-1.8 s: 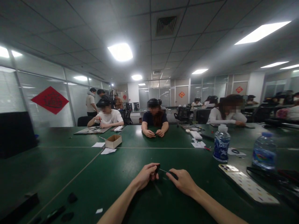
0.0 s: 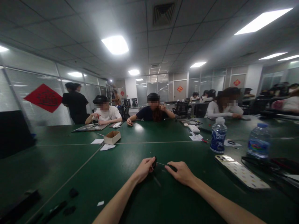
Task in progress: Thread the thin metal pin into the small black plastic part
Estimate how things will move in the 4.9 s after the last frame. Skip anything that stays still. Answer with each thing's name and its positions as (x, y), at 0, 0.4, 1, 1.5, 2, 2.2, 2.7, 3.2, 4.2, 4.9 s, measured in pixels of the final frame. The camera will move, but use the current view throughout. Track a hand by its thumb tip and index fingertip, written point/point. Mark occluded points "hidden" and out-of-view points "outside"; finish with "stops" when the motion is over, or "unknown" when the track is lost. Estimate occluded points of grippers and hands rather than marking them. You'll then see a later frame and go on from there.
right hand: (166, 167)/(167, 170) (166, 168)/(166, 171) (166, 168)/(167, 169) (166, 167)/(166, 169) (166, 167)/(167, 169) (166, 167)/(167, 168) (168, 162)/(168, 164) (166, 167)/(167, 170) stops

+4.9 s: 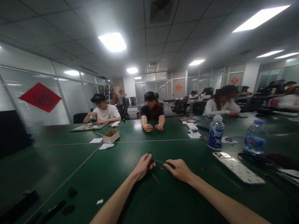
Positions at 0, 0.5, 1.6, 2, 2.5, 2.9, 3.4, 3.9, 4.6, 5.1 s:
thin metal pin tool with dark handle: (166, 163) (167, 164) (170, 157) (167, 164) stops
right hand: (165, 164)/(165, 165) (164, 165)/(165, 165) (168, 158)/(168, 161) (164, 165)/(166, 168) stops

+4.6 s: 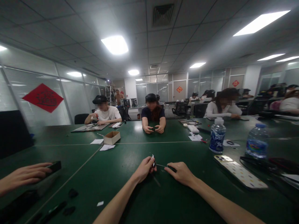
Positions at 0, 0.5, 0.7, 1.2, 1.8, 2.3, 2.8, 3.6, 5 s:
right hand: (166, 168)/(167, 171) (165, 166)/(166, 167) (166, 166)/(166, 167) (167, 163)/(168, 165) (165, 167)/(166, 170) (165, 167)/(167, 169) (166, 167)/(167, 170) (166, 166)/(166, 167) (166, 167)/(167, 170)

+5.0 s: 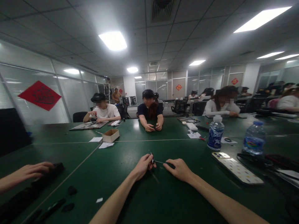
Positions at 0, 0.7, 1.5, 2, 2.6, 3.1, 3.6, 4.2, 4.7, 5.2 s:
thin metal pin tool with dark handle: (167, 164) (170, 156) (167, 163) stops
right hand: (164, 164)/(165, 167) (168, 156)/(167, 159) (164, 164)/(166, 167) (165, 161)/(165, 163) (164, 164)/(165, 166) stops

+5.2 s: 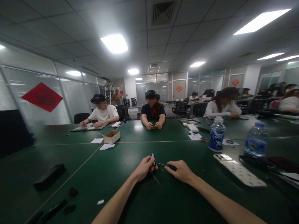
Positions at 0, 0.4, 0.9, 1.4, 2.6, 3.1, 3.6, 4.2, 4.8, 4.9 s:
thin metal pin tool with dark handle: (168, 166) (168, 165) (168, 165) (167, 164) (168, 165) (168, 165) (167, 163) (164, 168) stops
right hand: (165, 167)/(167, 169) (165, 167)/(166, 168) (165, 166)/(166, 169) (165, 166)/(167, 168) (165, 166)/(166, 169) (165, 166)/(166, 169) (167, 162)/(167, 164) (166, 170)/(162, 162) (229, 169)/(236, 165) unknown

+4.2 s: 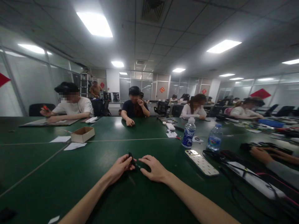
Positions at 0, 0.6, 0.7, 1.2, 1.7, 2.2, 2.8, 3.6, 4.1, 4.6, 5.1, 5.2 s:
phone in white patterned case: (201, 162) (202, 166) (203, 166) (208, 166) (207, 166) (209, 171) (206, 168) stops
right hand: (142, 170)/(138, 161) (196, 163)/(201, 159) unknown

